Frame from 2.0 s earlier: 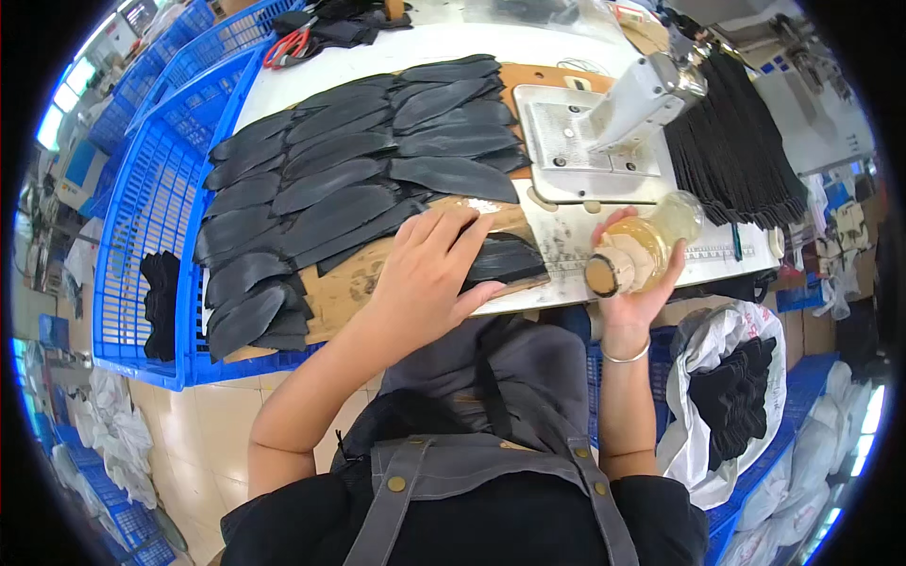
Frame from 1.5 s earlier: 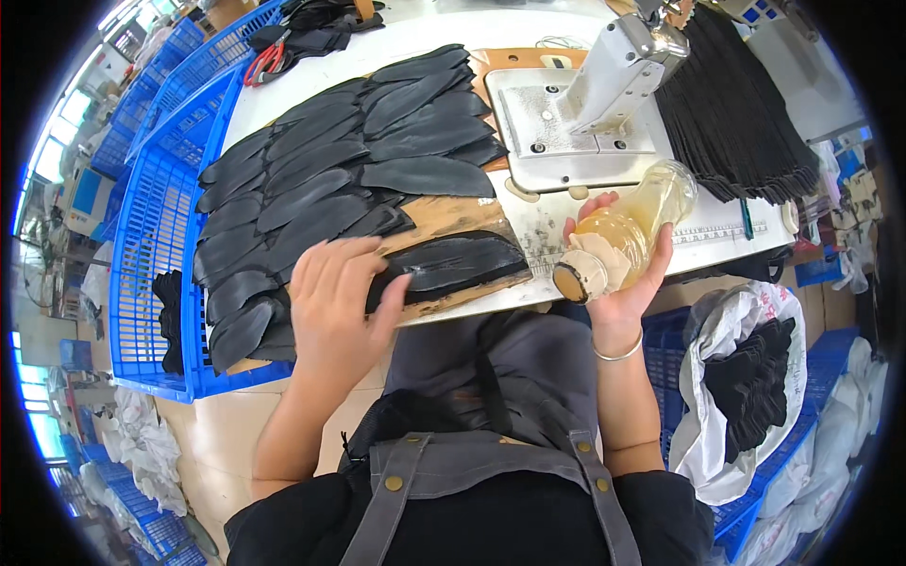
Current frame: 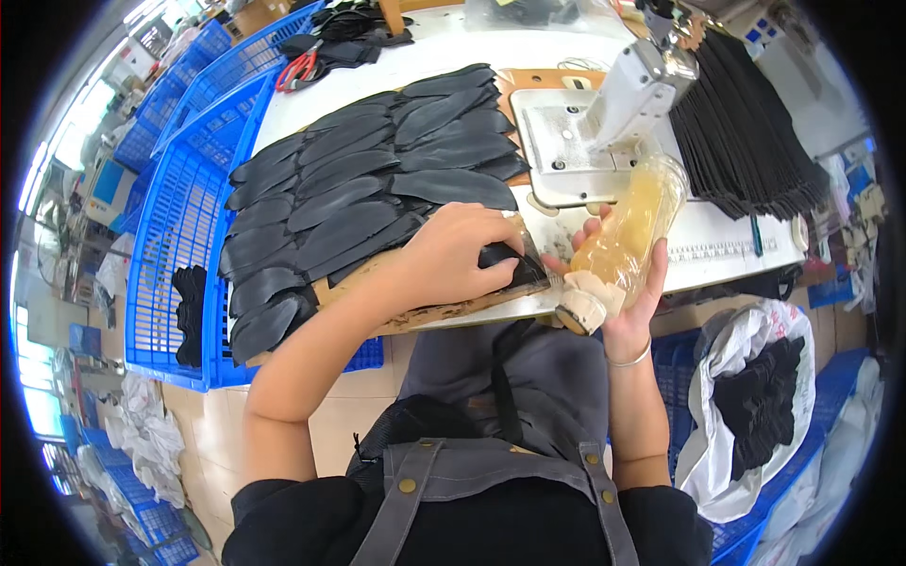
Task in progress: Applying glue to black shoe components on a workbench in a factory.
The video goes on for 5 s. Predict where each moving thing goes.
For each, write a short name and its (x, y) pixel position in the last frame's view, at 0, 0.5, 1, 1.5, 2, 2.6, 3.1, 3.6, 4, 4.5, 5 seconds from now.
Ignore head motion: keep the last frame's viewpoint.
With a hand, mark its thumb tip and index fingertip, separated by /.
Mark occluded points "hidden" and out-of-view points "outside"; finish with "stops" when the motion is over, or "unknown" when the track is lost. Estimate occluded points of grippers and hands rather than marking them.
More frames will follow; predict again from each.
clear bottle of yellow glue: (624, 243) (615, 238) (615, 238) (617, 240) (618, 243) (594, 211) (437, 190) (512, 173) (619, 225) (524, 218) (678, 234)
black curved shoe piece: (488, 263) (372, 232) (208, 176) (262, 167) stops
left hand: (509, 264)/(510, 249) (335, 213)/(351, 203) (215, 130)/(224, 127) (284, 131)/(291, 120) (267, 128)/(282, 97) (405, 337)/(405, 306) (407, 333)/(402, 311) (403, 332)/(402, 311) (397, 332)/(397, 312) (393, 334)/(394, 313) (476, 312)/(469, 262)
right hand: (665, 241)/(610, 207) (653, 239)/(594, 205) (658, 240)/(598, 206) (655, 238)/(600, 204) (655, 240)/(600, 209) (575, 243)/(566, 167) (384, 307)/(376, 226) (450, 268)/(462, 191) (521, 261)/(571, 173) (445, 318)/(443, 261) (696, 240)/(664, 197)

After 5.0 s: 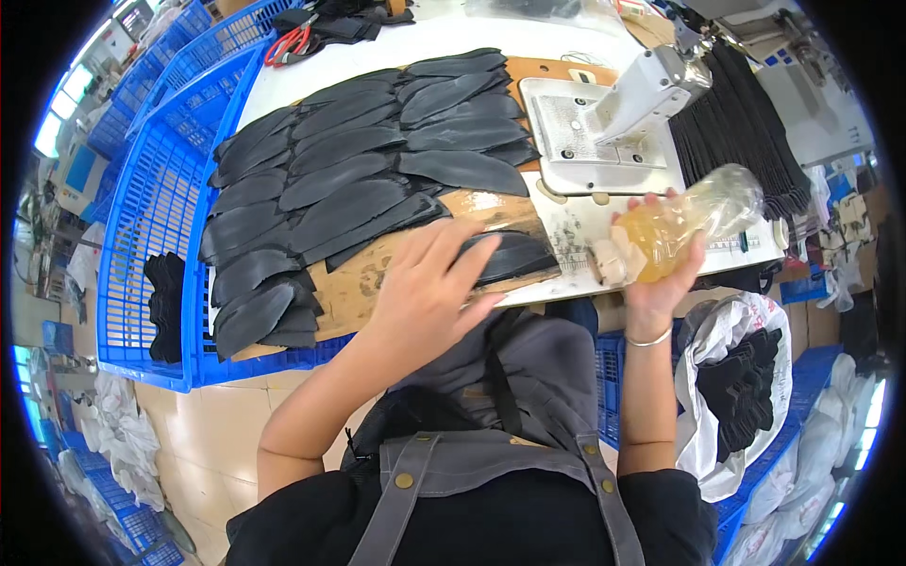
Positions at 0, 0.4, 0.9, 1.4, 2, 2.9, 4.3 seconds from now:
clear bottle of yellow glue: (679, 226) (651, 229) (649, 230) (629, 227) (610, 225) stops
black curved shoe piece: (498, 258) (498, 258) (494, 252) (489, 247) (404, 207) (261, 188) (253, 189)
left hand: (490, 297)/(487, 245) (520, 284)/(518, 230) (515, 267)/(498, 228) (517, 260)/(493, 238) (388, 200)/(378, 201) (263, 183)/(253, 188) (230, 189)/(238, 173)
right hand: (698, 233)/(666, 192) (684, 230)/(644, 195) (681, 229)/(643, 195) (665, 229)/(610, 192) (646, 226)/(585, 192) (651, 223)/(598, 192) (651, 222)/(597, 193)

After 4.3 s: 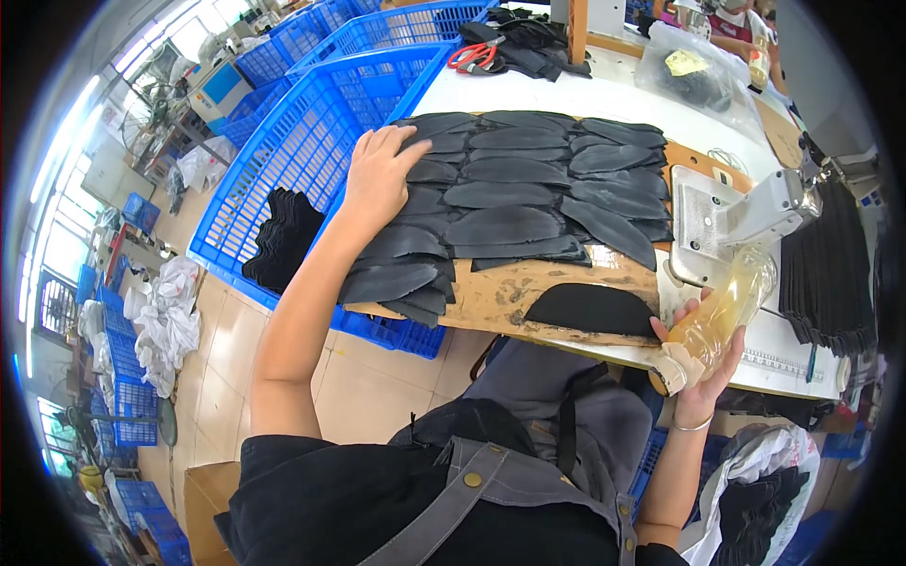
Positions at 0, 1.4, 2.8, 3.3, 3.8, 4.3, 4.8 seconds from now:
clear bottle of yellow glue: (716, 320) (638, 264) (727, 312) (761, 336) (742, 335) (739, 335) (733, 331)
left hand: (407, 163)/(419, 153) (528, 338)/(534, 318) (521, 336)/(529, 317) (573, 334)/(580, 301) (628, 344)/(642, 294) (624, 339)/(643, 284) (620, 341)/(630, 301)
right hand: (743, 327)/(709, 288) (562, 304)/(596, 233) (652, 329)/(690, 274) (777, 344)/(765, 301) (767, 345)/(744, 300) (765, 345)/(742, 300) unknown

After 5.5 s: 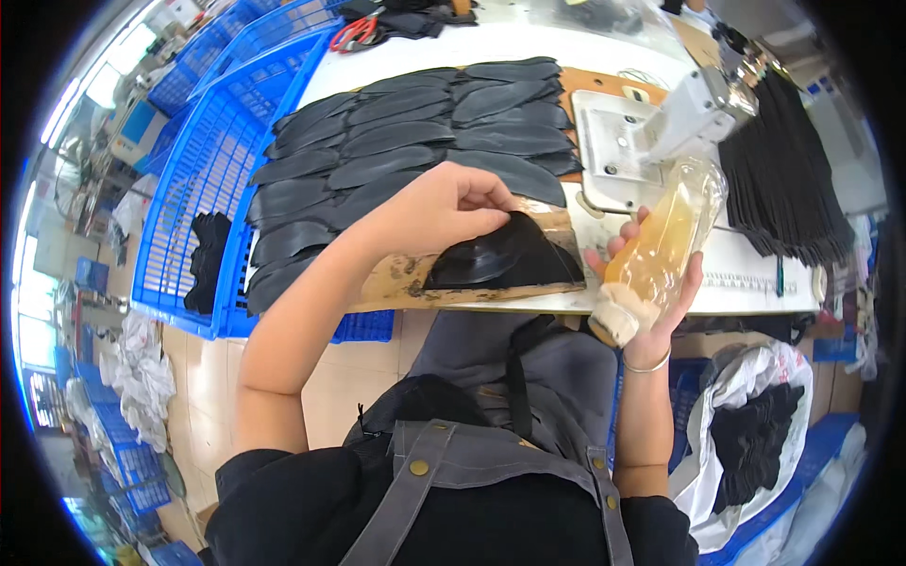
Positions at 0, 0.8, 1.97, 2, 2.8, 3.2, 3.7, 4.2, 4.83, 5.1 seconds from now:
clear bottle of yellow glue: (660, 250) (635, 240) (652, 232) (640, 227) (503, 188) (512, 180) (650, 190) (547, 222) (716, 257) (715, 255)
black curved shoe piece: (493, 253) (205, 215) (276, 217) stops
left hand: (503, 220)/(508, 218) (191, 197)/(199, 189) (377, 285)/(384, 260) (398, 304)/(406, 274) (429, 315)/(433, 289) (429, 316)/(434, 291) (424, 310)/(430, 291) (426, 317)/(431, 295) (489, 290)/(488, 277) (527, 287)/(533, 273)
right hand: (699, 255)/(643, 206) (668, 244)/(614, 207) (670, 261)/(633, 190) (639, 263)/(623, 178) (435, 291)/(429, 201) (438, 283)/(436, 199) (579, 250)/(623, 185) (467, 296)/(475, 213) (716, 262)/(711, 225) (708, 272)/(706, 218)

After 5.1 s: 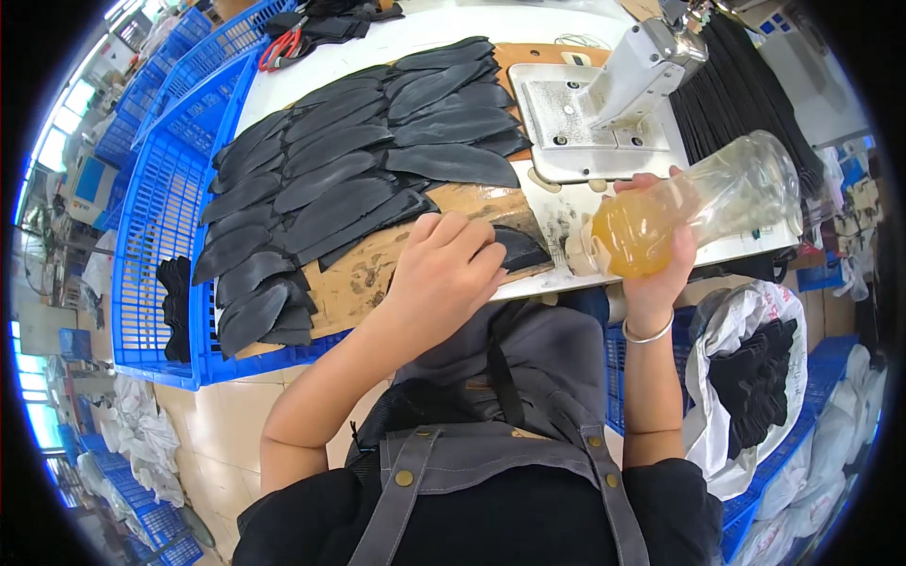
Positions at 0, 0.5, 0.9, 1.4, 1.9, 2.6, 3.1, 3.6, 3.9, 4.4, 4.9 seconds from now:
clear bottle of yellow glue: (684, 209) (650, 233) (609, 230) (611, 228) (613, 226) (617, 238) (616, 239) (615, 239) (545, 194) (433, 206) (553, 157)
black curved shoe piece: (510, 249) (510, 249) (504, 241) (128, 273) (257, 293) (259, 288) (253, 283) (266, 290) (249, 299) stops
left hand: (492, 275)/(495, 260) (491, 264)/(493, 255) (479, 251)/(480, 246) (113, 286)/(110, 283) (264, 304)/(251, 304) (253, 316)/(248, 303) (248, 316)/(241, 303) (271, 314)/(258, 312) (387, 324)/(384, 299) (394, 323)/(391, 303) (397, 321)/(395, 305)
right hand: (680, 229)/(669, 172) (686, 240)/(625, 193) (641, 245)/(576, 199) (649, 235)/(587, 193) (654, 227)/(591, 193) (656, 236)/(592, 201) unknown

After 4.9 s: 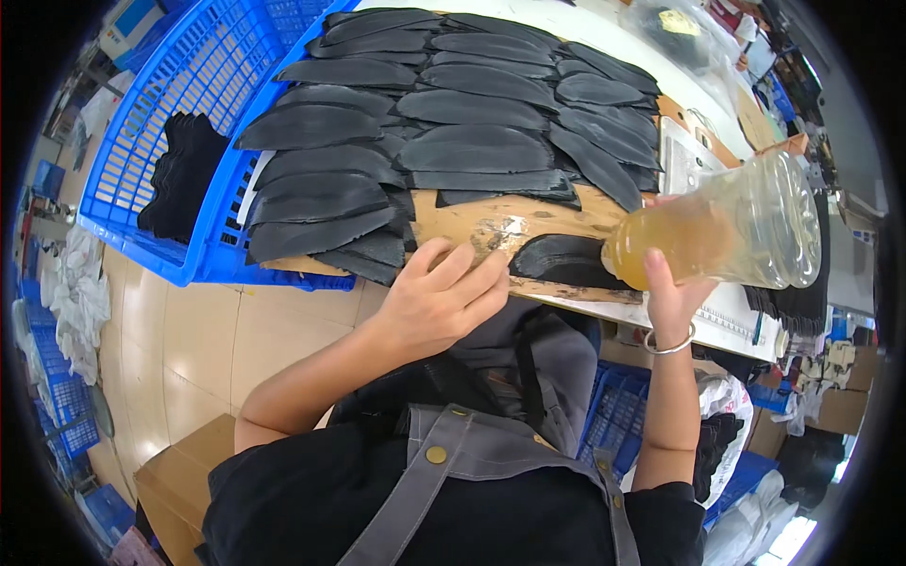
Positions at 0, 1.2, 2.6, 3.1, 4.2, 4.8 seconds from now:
clear bottle of yellow glue: (711, 231) (763, 287) (758, 408) (695, 327) (687, 316) (686, 312)
black curved shoe piece: (569, 262) (569, 262) (569, 262) (569, 262) (567, 260) (593, 264)
left hand: (483, 293)/(497, 277) (484, 290)/(493, 271) (611, 361)/(627, 348) (601, 296)/(612, 283) (600, 290)/(606, 284) (599, 257)/(603, 251)
right hand: (638, 248)/(684, 197) (696, 288)/(737, 260) (764, 433)/(775, 385) (727, 346)/(697, 286) (716, 334)/(686, 276) (716, 330)/(684, 270)

